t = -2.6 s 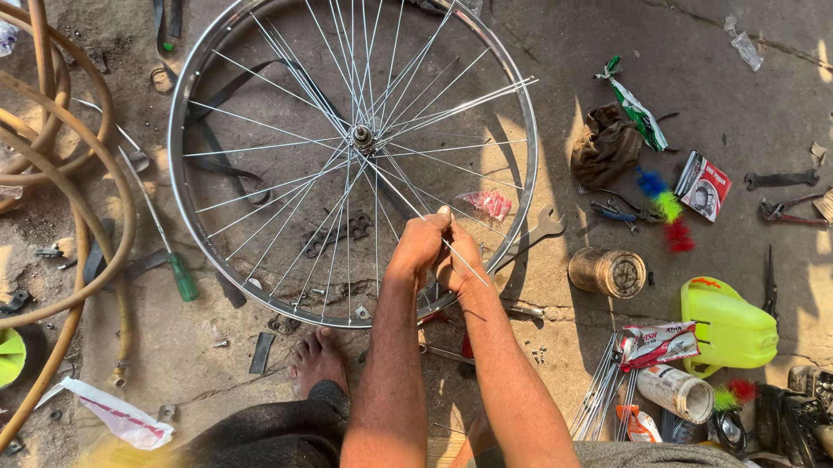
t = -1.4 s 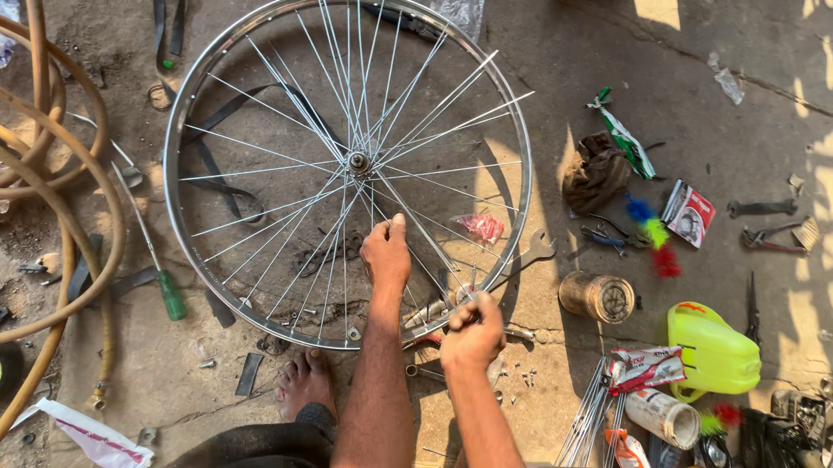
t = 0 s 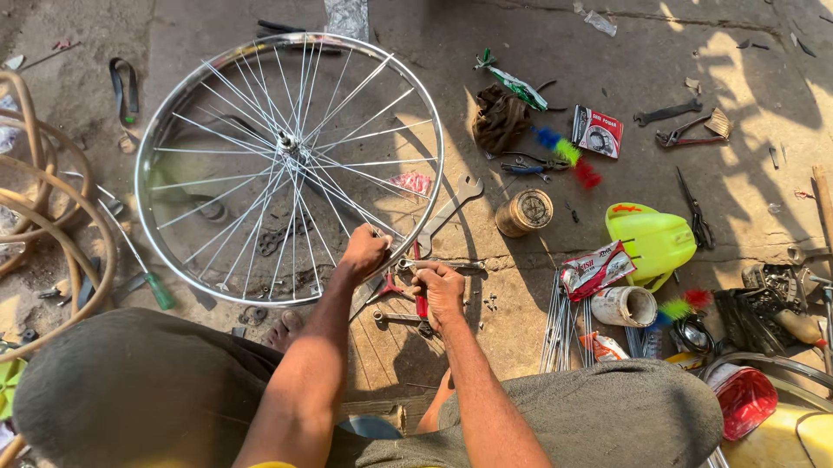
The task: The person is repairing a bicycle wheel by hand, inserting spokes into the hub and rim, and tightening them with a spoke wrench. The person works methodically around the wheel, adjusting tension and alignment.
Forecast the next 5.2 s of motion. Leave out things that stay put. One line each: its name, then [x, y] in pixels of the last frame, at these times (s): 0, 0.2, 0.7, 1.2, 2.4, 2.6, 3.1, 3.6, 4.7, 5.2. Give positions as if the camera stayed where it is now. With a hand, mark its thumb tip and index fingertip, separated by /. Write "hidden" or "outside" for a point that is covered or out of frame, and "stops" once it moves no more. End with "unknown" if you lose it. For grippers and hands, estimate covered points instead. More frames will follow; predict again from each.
silver spoked bicycle wheel: [288, 153] [308, 174] [306, 164] [309, 161] [304, 162] [306, 163] [303, 167] [303, 165] [303, 174] [302, 168]
thin steel spoke: [341, 199] [361, 221] [357, 212] [358, 209] [360, 211] [362, 210] [362, 212] [362, 211] [361, 223] [354, 216]
left hand: [390, 240]/[388, 246] [406, 259]/[400, 267] [411, 255]/[406, 254] [415, 253]/[412, 252] [418, 259]/[418, 257] [423, 256]/[417, 261] [420, 255]/[417, 257] [425, 251]/[418, 260] [419, 272]/[404, 279] [410, 243]/[402, 244]
right hand: [420, 271]/[417, 265] [420, 276]/[423, 268] [421, 278]/[427, 270] [419, 276]/[426, 271] [427, 271]/[431, 262] [429, 270]/[432, 261] [430, 267]/[432, 260] [432, 269]/[435, 261] [437, 261]/[436, 262] [440, 257]/[437, 263]

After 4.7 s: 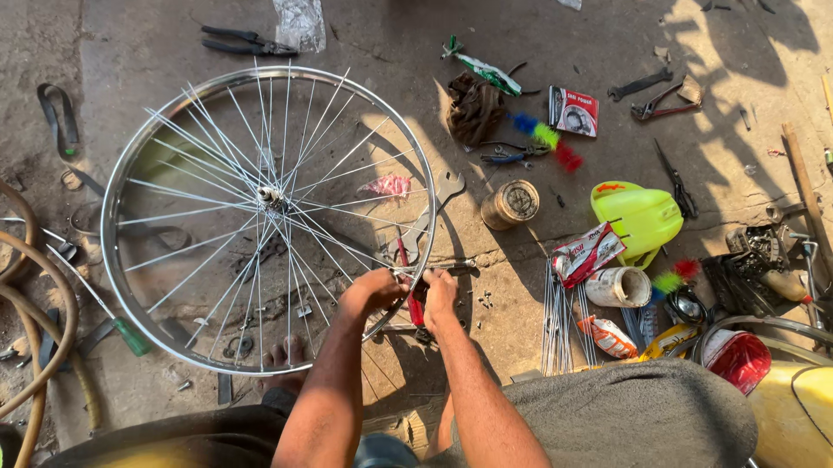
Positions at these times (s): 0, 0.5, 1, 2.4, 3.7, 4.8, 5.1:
left hand: [407, 286]/[392, 294] [395, 259]/[386, 260] [411, 260]/[405, 263] stops
right hand: [424, 272]/[423, 272] [427, 266]/[424, 273] [441, 270]/[442, 263] [423, 271]/[426, 263] [422, 271]/[422, 264] stops

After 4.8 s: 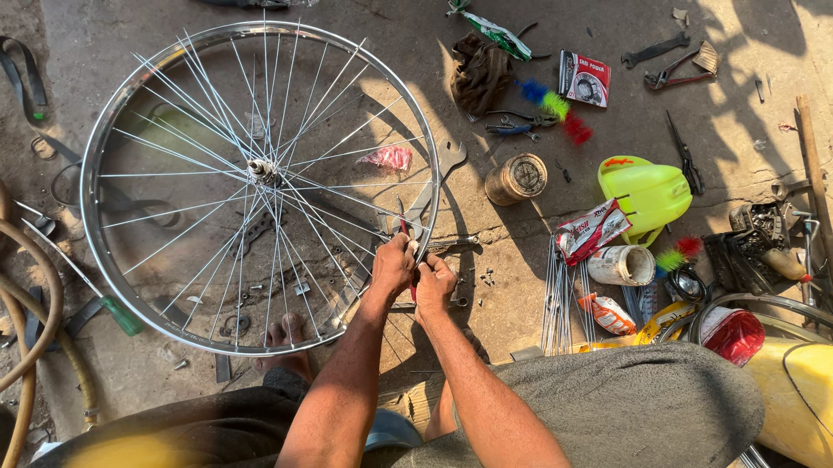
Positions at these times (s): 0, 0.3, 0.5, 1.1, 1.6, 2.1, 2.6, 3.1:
left hand: [412, 244]/[408, 247] [413, 248]/[408, 246] [412, 241]/[404, 250] [412, 244]/[403, 254] [415, 248]/[410, 246] [414, 250]/[405, 257] [409, 255]/[402, 248] [405, 266]/[399, 273]
right hand: [419, 264]/[420, 258] [420, 263]/[417, 253] [418, 260]/[415, 255] [418, 264]/[412, 255] [420, 266]/[414, 256] [420, 268]/[416, 258] [440, 253]/[440, 247] [433, 232]/[434, 230]

